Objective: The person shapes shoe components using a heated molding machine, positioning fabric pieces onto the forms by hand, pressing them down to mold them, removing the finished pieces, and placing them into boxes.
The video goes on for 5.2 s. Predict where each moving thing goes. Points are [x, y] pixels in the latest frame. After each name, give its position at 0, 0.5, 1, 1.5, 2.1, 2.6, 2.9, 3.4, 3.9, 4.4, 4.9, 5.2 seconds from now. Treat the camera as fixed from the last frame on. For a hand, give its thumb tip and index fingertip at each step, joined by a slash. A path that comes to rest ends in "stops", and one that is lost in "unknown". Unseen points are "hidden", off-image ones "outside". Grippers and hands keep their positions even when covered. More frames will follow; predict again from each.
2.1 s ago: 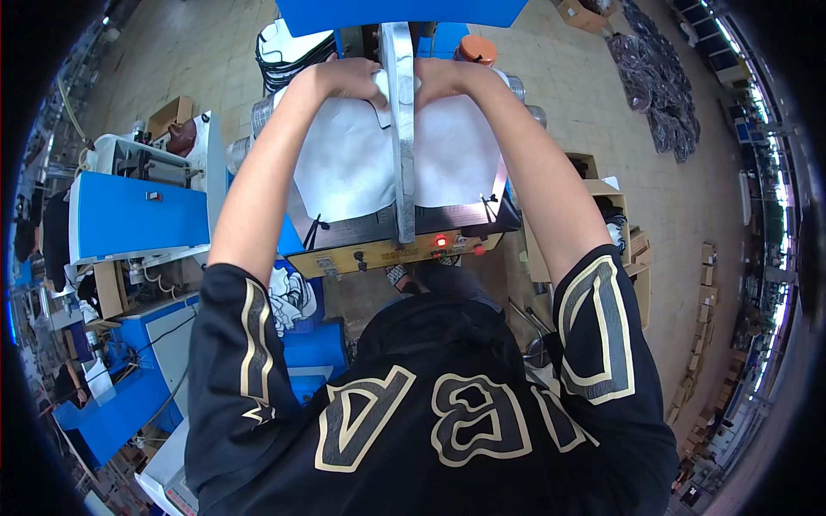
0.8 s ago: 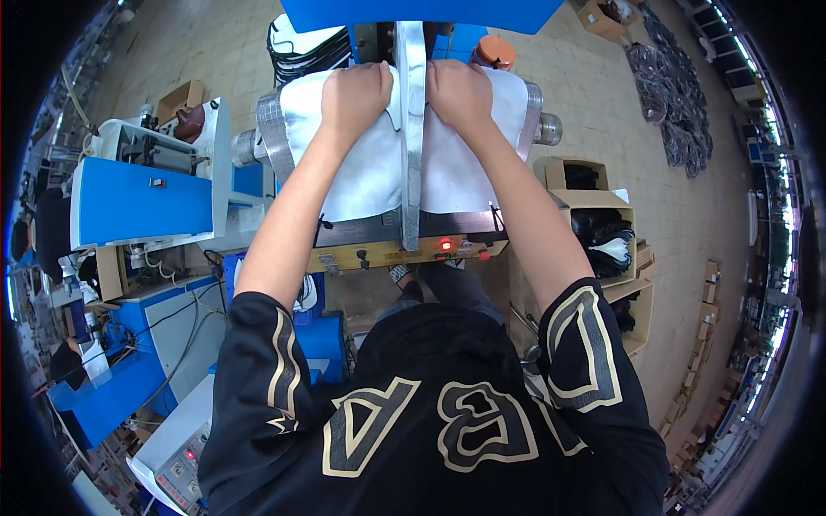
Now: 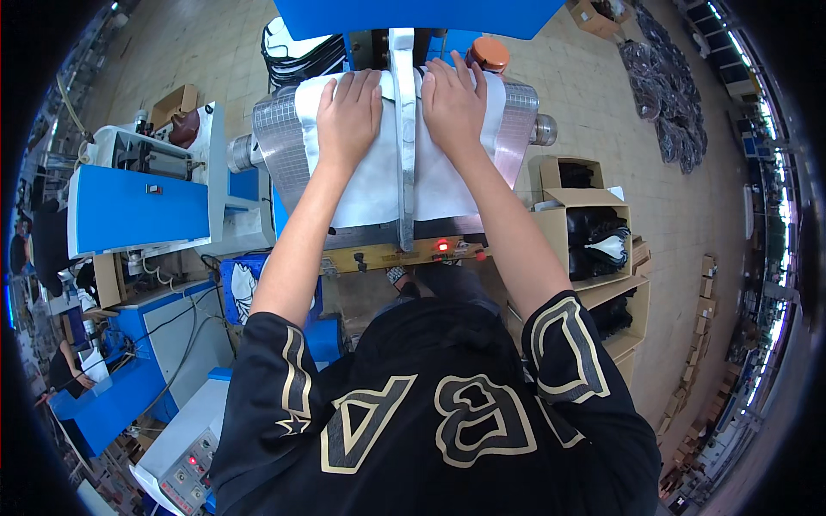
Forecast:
left hand: [376, 89]/[377, 74] [378, 199]/[374, 170] [360, 313]/[359, 317] [374, 274]/[375, 276] [436, 299]/[429, 304] [490, 300]/[480, 301] [586, 269]/[584, 268] [598, 261]/[611, 236] [593, 266]/[606, 232] [594, 257]/[601, 234] [585, 235]/[591, 230] [589, 238]/[597, 231]
right hand: [430, 77]/[430, 70] [455, 187]/[442, 168] [525, 293]/[516, 303] [546, 290]/[544, 287] [610, 247]/[616, 240] [601, 246]/[604, 232] [603, 251]/[607, 238] [603, 258]/[613, 250] [599, 260]/[609, 249] [599, 261]/[608, 249] [595, 279]/[602, 262] [593, 289]/[602, 272]

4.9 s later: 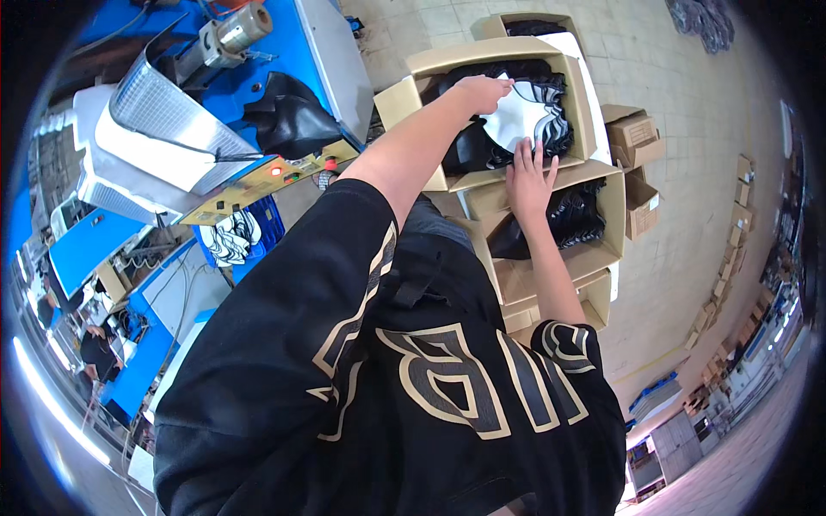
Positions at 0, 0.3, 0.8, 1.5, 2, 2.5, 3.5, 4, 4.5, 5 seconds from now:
black shoe upper with white lining: [292, 116] [292, 116] [292, 116] [292, 116] [292, 116] [292, 116] [305, 129] [292, 123] [277, 146] [223, 294]
left hand: [489, 104]/[505, 95] [496, 107]/[516, 95] [472, 146]/[494, 129] [315, 268]/[318, 267] [283, 247]/[290, 244] [346, 285]/[351, 290] [268, 272]/[273, 271] [278, 276]/[282, 276] [274, 274]/[275, 274] [265, 252]/[260, 235]
right hand: [512, 168]/[521, 142] [509, 183]/[523, 156] [500, 131]/[516, 114] [399, 131]/[410, 128] [356, 112]/[377, 118] [382, 81]/[401, 78] [348, 105]/[369, 104] [341, 89]/[349, 91] [352, 102]/[353, 103] [278, 232]/[277, 222]

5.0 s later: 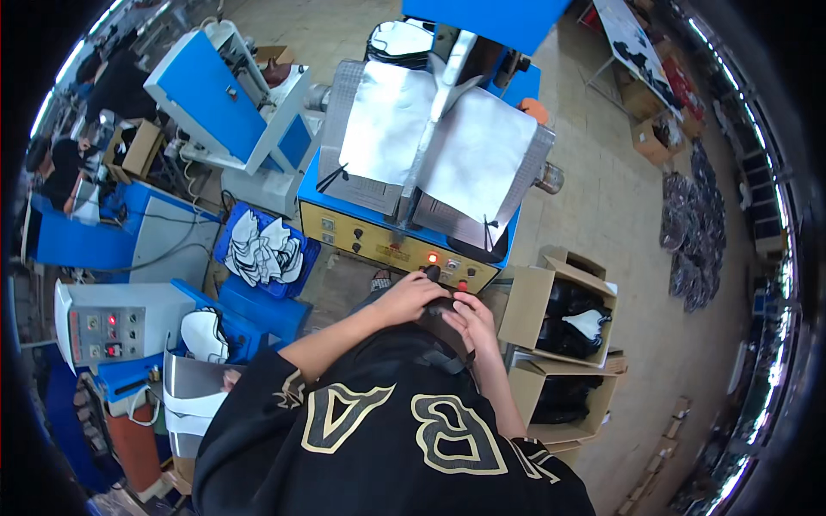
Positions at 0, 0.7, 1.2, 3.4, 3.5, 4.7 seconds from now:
black shoe upper with white lining: hidden [491, 100] [567, 282] [591, 325] stops
black shoe upper with white lining: [440, 310] [370, 271] [372, 268] [411, 254] [406, 250] [449, 105]
left hand: [431, 307]/[448, 294] [367, 278]/[369, 271] [359, 264]/[359, 258] [398, 243]/[395, 235] [396, 239]/[394, 231] [432, 122]/[446, 84]
right hand: [460, 303]/[458, 296] [494, 103]/[500, 111] [572, 288]/[573, 287] [426, 250]/[429, 246] [425, 246]/[428, 243] [459, 140]/[464, 98]

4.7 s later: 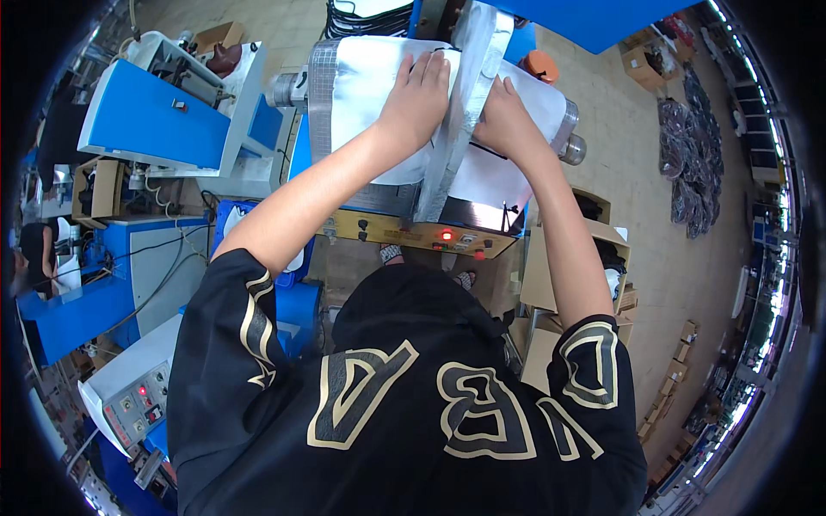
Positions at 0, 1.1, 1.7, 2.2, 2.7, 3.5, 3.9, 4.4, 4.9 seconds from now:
black shoe upper with white lining: [465, 97] [450, 87] [450, 77] [449, 77] [446, 79] [451, 85] [452, 84] [456, 66] hidden
left hand: [433, 102]/[447, 57] [423, 112]/[430, 66] [421, 102]/[438, 68] [422, 100]/[435, 65] [422, 103]/[433, 71] [441, 59]/[431, 64] [441, 51]/[425, 63] [436, 59]/[437, 50] [385, 202]/[389, 179]
right hand: [468, 121]/[470, 71] [463, 116]/[464, 62] [465, 109]/[466, 60] [468, 107]/[463, 58] [466, 108]/[459, 63] [477, 68]/[478, 79] [491, 62]/[489, 76] [487, 73]/[494, 66] [494, 197]/[484, 194]

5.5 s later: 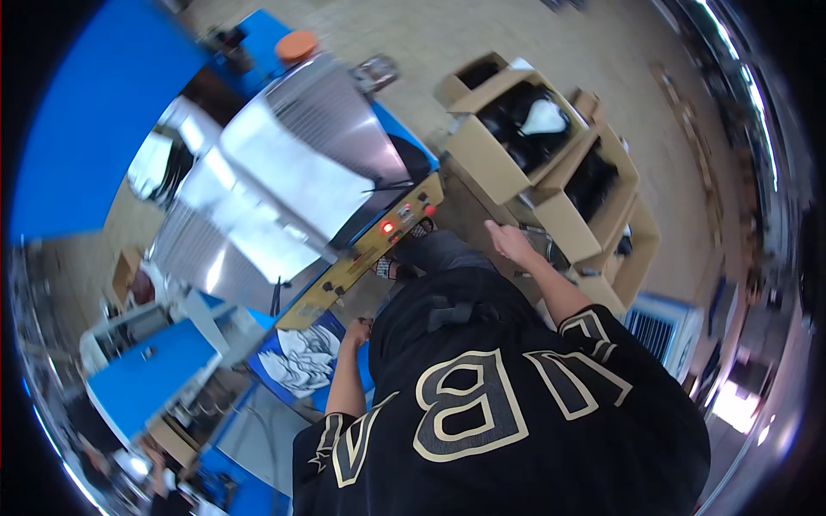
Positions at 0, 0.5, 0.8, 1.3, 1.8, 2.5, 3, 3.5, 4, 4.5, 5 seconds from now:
black shoe upper with white lining: [410, 160] [410, 160] [410, 160] [410, 160] [410, 160] hidden hidden [412, 182] [414, 179] [419, 184] [445, 239]
left hand: [372, 313]/[371, 315] [449, 266]/[449, 271] [503, 301]/[502, 299] [524, 324]/[527, 311] [528, 311]/[533, 291] [416, 284]/[417, 286] [431, 364]/[429, 364] [413, 365]/[398, 368] [392, 347]/[393, 348] [390, 345]/[391, 345] [435, 264]/[447, 274]
right hand: [488, 225]/[499, 251] [492, 261]/[489, 268] [528, 297]/[523, 302] [534, 311]/[530, 314] [519, 255]/[516, 257] [425, 148]/[433, 148] [411, 150]/[423, 144] [420, 159]/[424, 148] [427, 170]/[430, 150] [437, 174]/[435, 157] [467, 209]/[454, 208]

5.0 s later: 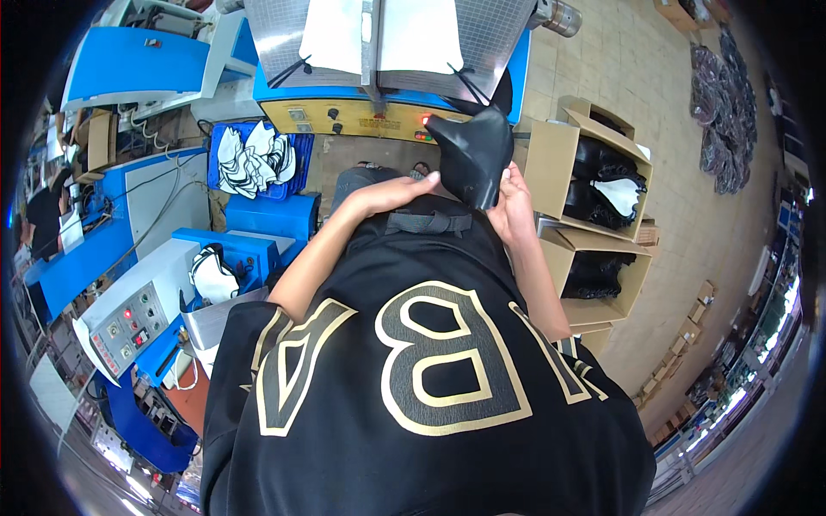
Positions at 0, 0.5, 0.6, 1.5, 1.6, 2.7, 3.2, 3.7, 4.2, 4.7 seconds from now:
black shoe upper with white lining: hidden hidden hidden hidden hidden hidden hidden hidden outside [605, 107]
black shoe upper with white lining: [474, 155] [466, 129] [460, 128] [367, 137] [373, 126] [391, 150] [381, 148] [308, 165] [360, 184] [377, 188]
left hand: [434, 177]/[432, 198] [456, 168]/[462, 163] [447, 166]/[452, 163] [373, 128]/[382, 124] [369, 133]/[382, 129] [325, 143]/[347, 147] [380, 163]/[396, 171] [326, 177]/[317, 180] [355, 202]/[341, 199] [344, 209]/[339, 180]
right hand: [504, 167]/[496, 156] [497, 157]/[486, 144] [479, 160]/[477, 143] [418, 134]/[426, 140] [421, 135]/[420, 134] [423, 156]/[417, 151] [418, 164]/[426, 152] outside outside [593, 124]/[602, 122]

